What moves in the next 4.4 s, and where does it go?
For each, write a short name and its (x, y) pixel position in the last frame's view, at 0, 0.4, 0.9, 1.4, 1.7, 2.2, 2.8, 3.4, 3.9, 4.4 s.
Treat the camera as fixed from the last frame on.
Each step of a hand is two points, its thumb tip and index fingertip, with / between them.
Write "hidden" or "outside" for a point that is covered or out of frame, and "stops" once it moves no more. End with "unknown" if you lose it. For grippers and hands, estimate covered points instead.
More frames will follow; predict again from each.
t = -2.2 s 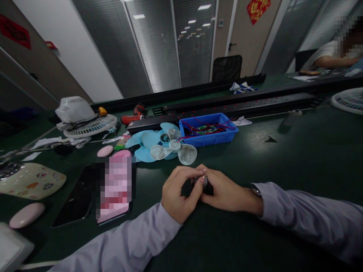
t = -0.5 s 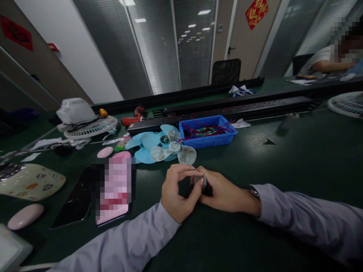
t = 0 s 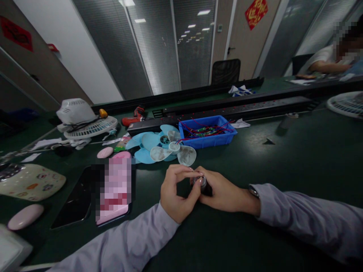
left hand: (197, 180)/(197, 173) (188, 172)/(182, 168) (187, 171)/(184, 171) (195, 179)/(194, 180) (198, 181)/(193, 181) (188, 172)/(183, 169) (190, 175)/(186, 179) (196, 179)/(193, 180) (191, 175)/(183, 179) (185, 175)/(185, 175)

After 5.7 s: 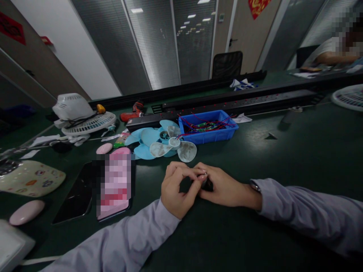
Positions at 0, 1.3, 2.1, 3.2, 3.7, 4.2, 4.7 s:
left hand: (200, 177)/(197, 180) (225, 233)/(207, 209) (202, 191)/(199, 191) (201, 173)/(204, 172) (202, 177)/(201, 172) (200, 175)/(206, 172) (188, 167)/(192, 166)

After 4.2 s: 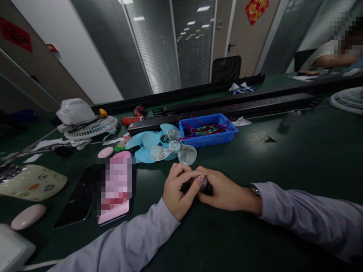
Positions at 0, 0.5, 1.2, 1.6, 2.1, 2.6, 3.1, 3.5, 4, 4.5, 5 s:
left hand: (200, 179)/(206, 175) (188, 171)/(192, 169) (188, 176)/(195, 171) (186, 174)/(191, 171) (191, 178)/(194, 180) (197, 181)/(197, 183) (195, 180)/(195, 181) (196, 180)/(195, 179) (195, 180)/(196, 180) (196, 181)/(198, 175) (192, 180)/(195, 177)

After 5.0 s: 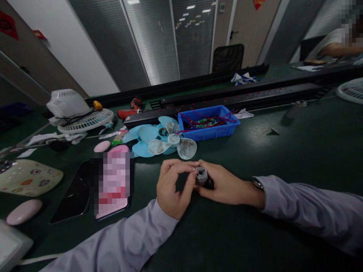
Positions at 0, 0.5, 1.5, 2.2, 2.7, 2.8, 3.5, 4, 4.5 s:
left hand: (192, 174)/(195, 171) (185, 165)/(181, 165) (185, 171)/(188, 171) (186, 173)/(190, 173) stops

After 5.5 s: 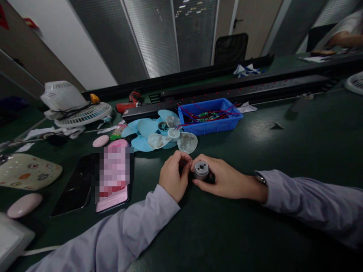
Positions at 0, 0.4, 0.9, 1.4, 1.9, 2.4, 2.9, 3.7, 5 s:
left hand: (188, 164)/(190, 162) (188, 165)/(191, 165) (189, 167)/(193, 167) (188, 167)/(193, 165) (187, 172)/(196, 166) (183, 168)/(187, 162) (194, 166)/(186, 164) (203, 173)/(213, 165) (207, 175)/(204, 167)

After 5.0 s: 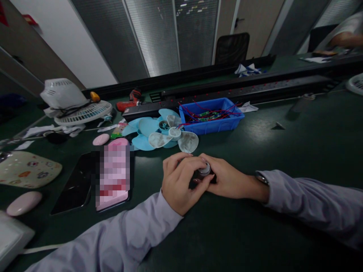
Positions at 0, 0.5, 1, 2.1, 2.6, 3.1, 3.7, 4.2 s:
left hand: (208, 174)/(206, 166) (208, 175)/(205, 168) (208, 176)/(207, 175) stops

